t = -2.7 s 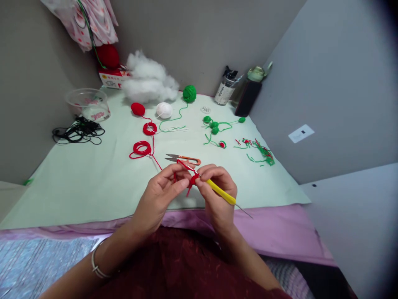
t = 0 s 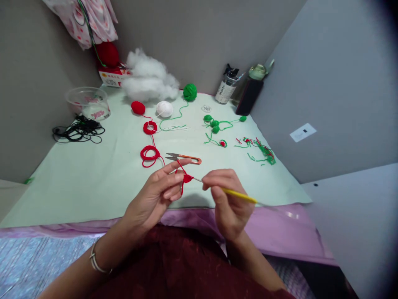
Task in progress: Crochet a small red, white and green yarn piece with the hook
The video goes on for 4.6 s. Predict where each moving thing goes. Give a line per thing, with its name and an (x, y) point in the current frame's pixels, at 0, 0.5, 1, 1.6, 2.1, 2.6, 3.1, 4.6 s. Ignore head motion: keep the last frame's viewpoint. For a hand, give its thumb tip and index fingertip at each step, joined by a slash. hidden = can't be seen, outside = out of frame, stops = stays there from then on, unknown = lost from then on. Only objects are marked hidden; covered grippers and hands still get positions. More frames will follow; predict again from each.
yellow-handled crochet hook: (238, 194) (207, 211) (227, 186) (211, 206) (233, 172) (235, 177) (225, 200) (234, 178)
small red crochet piece: (187, 179) (188, 176) (192, 178) (190, 178) (188, 178) (194, 181) stops
left hand: (190, 175)/(194, 162) (195, 176)/(195, 162) (195, 175)/(192, 157) (195, 176)/(194, 158) (190, 172)/(187, 154) (196, 177)/(189, 153) (195, 178)/(196, 161) (193, 176)/(194, 160)
right hand: (210, 186)/(198, 180) (193, 188)/(185, 179) (202, 180)/(193, 174) (198, 182)/(189, 175) (218, 170)/(211, 171) (214, 173)/(208, 173) (202, 183)/(196, 177) (213, 175)/(203, 177)

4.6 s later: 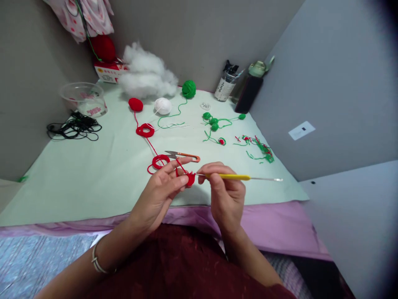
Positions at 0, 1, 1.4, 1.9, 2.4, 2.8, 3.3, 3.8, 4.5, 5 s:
yellow-handled crochet hook: (233, 176) (205, 205) (218, 190) (233, 171) (236, 177) (207, 206) (207, 204) (208, 204) (217, 205) (223, 189)
right hand: (212, 173)/(201, 175) (195, 181)/(186, 174) (197, 176)/(190, 171) (215, 171)/(205, 170) (215, 174)/(203, 172) (195, 183)/(185, 178) (196, 180)/(187, 176) (194, 181)/(185, 178) (197, 185)/(189, 177) (198, 181)/(190, 174)

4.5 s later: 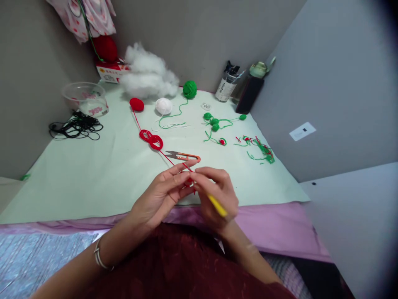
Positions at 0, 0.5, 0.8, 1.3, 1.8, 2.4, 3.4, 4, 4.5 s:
yellow-handled crochet hook: (217, 204) (223, 189) (238, 181) (226, 179) (221, 196) (202, 210) (233, 175) (224, 189) (235, 169)
small red crochet piece: (190, 182) (192, 178) (186, 173) (193, 178) (191, 181) hidden (189, 179) (192, 176) (193, 179)
left hand: (192, 170)/(196, 160) (195, 172)/(194, 159) (190, 168)/(190, 158) (196, 177)/(188, 149) (193, 174)/(185, 151) (192, 173)/(191, 155) (193, 171)/(192, 157) (193, 174)/(185, 150) (193, 174)/(197, 156)
right hand: (197, 184)/(189, 176) (197, 180)/(190, 173) (213, 175)/(206, 171) (206, 174)/(198, 173) (198, 179)/(191, 174) (192, 189)/(183, 179) (214, 173)/(203, 172) (200, 176)/(193, 172) (223, 168)/(210, 170)

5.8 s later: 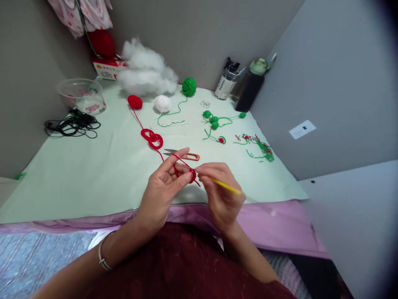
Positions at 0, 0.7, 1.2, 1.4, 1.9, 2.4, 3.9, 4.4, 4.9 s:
yellow-handled crochet hook: (226, 186) (240, 175) (237, 174) (237, 174) (235, 175) (215, 202) (227, 191) (236, 177) (216, 197)
small red crochet piece: (192, 175) (186, 171) (187, 173) (187, 174) (189, 176) (193, 181) (191, 171) (191, 175) (192, 177)
left hand: (195, 172)/(190, 149) (190, 167)/(189, 162) (191, 169)/(190, 166) (192, 170)/(191, 168) (194, 171)/(192, 165) (197, 176)/(176, 142) (190, 167)/(180, 147) stops
right hand: (201, 176)/(195, 170) (221, 170)/(212, 171) (219, 169)/(210, 170) (218, 169)/(210, 169) (215, 170)/(206, 172) (196, 180)/(191, 172) (203, 175)/(194, 170) (212, 174)/(204, 171) (198, 178)/(191, 171)

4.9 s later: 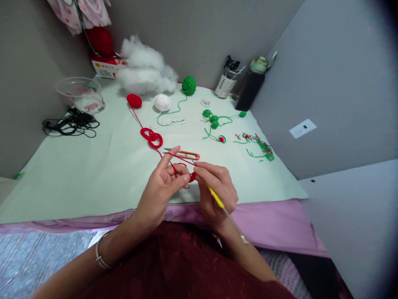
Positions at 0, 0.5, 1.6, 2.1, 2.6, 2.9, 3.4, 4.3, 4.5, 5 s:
yellow-handled crochet hook: (216, 197) (230, 195) (238, 183) (231, 187) (232, 172) (232, 173) (237, 180) (233, 181) (232, 182) (237, 187)
left hand: (193, 173)/(180, 147) (191, 171)/(181, 148) (192, 168)/(194, 156) (193, 171)/(198, 161) (200, 180)/(199, 161) (192, 170)/(193, 157) (191, 172)/(192, 160) (193, 173)/(193, 158) (194, 174)/(192, 156) (190, 172)/(190, 158)
right hand: (198, 177)/(191, 171) (203, 186)/(193, 179) (214, 175)/(207, 172) (209, 177)/(203, 171) (212, 168)/(206, 167) (212, 170)/(205, 168) (214, 175)/(205, 172) (208, 176)/(201, 173) (208, 176)/(202, 173) (213, 178)/(204, 175)

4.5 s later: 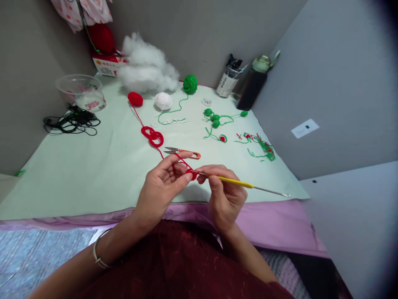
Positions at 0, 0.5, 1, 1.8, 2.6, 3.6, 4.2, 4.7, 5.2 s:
yellow-handled crochet hook: (234, 181) (238, 186) (235, 186) (215, 207) (236, 201) (233, 169) (237, 171) (238, 174) (225, 170)
small red crochet piece: (192, 174) (192, 174) (190, 175) (187, 175) (186, 174) (196, 184) (193, 182) (192, 185) (197, 184)
left hand: (195, 173)/(193, 155) (191, 171)/(191, 156) (192, 173)/(192, 157) (189, 176)/(189, 154) (186, 175)/(189, 152) (202, 182)/(198, 153) (195, 178)/(198, 156) (195, 180)/(197, 162) (199, 183)/(197, 162)
right hand: (210, 175)/(203, 172) (214, 177)/(205, 175) (208, 179)/(201, 175) (194, 187)/(185, 179) (206, 188)/(200, 183) (219, 169)/(213, 172) (220, 170)/(213, 173) (218, 175)/(212, 177) (213, 168)/(207, 172)

